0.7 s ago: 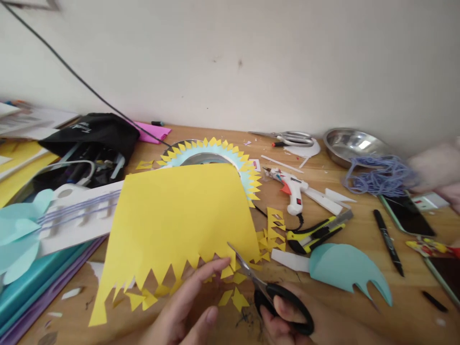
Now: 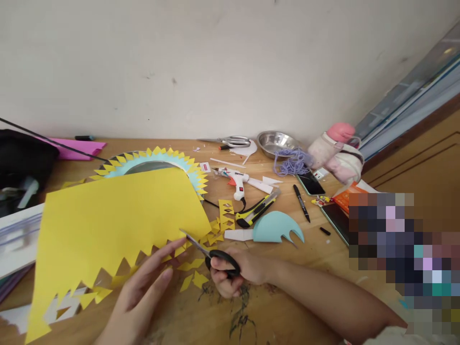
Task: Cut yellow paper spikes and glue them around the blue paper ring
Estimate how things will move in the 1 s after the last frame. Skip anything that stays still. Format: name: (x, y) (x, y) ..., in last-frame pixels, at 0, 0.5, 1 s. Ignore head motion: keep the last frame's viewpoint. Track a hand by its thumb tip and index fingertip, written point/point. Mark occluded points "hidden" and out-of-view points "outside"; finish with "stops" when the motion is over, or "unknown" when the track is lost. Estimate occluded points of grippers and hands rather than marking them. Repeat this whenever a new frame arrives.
yellow paper sheet with zigzag edge: (119, 225) (118, 222) (110, 219)
left hand: (175, 259)/(183, 243) (169, 254)/(175, 241) (167, 259)/(166, 232)
right hand: (210, 262)/(221, 274) (208, 269)/(221, 276) (199, 275)/(222, 287)

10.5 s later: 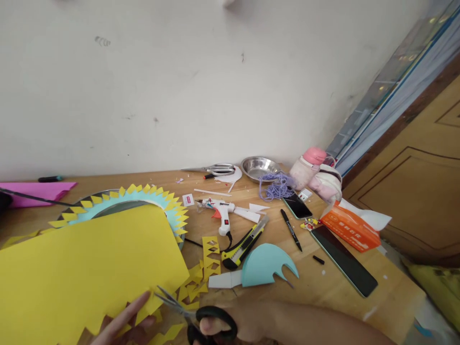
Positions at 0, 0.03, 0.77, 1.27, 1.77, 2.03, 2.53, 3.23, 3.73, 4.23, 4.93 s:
yellow paper sheet with zigzag edge: hidden hidden hidden hidden (73, 290) (78, 290) (82, 284) (70, 292) (68, 291) (66, 291) (73, 287)
black-handled scissors: (190, 316) (191, 316) (190, 319) (189, 321) (190, 317) (190, 317) (221, 328) (222, 341) stops
smartphone in mint green case: (297, 205) (297, 205) (297, 205) (297, 205) (297, 205) (297, 205) (297, 205) (297, 205) (302, 219) (308, 238) (299, 265)

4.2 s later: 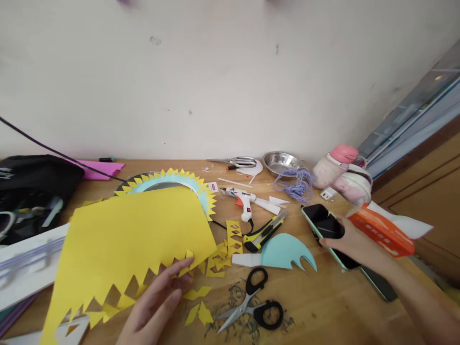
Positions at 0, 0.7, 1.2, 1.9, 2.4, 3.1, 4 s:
smartphone in mint green case: (329, 236) (319, 259) stops
right hand: (320, 236)/(324, 222) (354, 299)/(340, 287) (344, 272)/(334, 264) (354, 284)/(331, 271) (353, 289)/(333, 276) (336, 264)/(322, 253) (334, 258)/(318, 250)

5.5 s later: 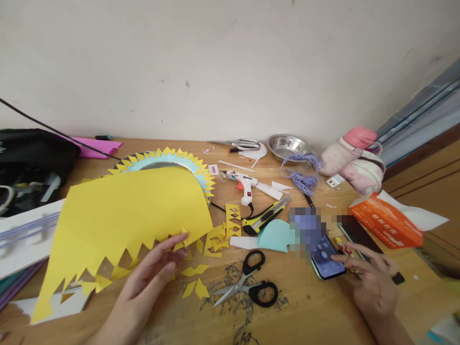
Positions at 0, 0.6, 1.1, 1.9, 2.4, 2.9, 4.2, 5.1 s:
right hand: (359, 267)/(337, 262) (334, 245)/(319, 234) (340, 246)/(325, 240) (343, 249)/(324, 244) (362, 270)/(337, 267) (360, 269)/(337, 270) (356, 272)/(338, 270) (342, 257)/(328, 253)

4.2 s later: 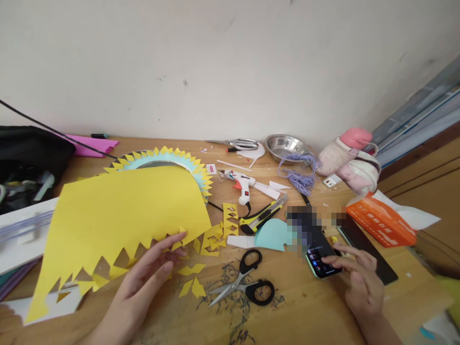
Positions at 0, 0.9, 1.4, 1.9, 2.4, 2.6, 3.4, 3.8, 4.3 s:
right hand: (351, 269)/(333, 268) (338, 256)/(324, 251) (340, 257)/(327, 252) (346, 257)/(332, 253) (345, 260)/(330, 257) (342, 263)/(329, 261) (349, 262)/(331, 262) (339, 256)/(325, 255) (356, 271)/(339, 277)

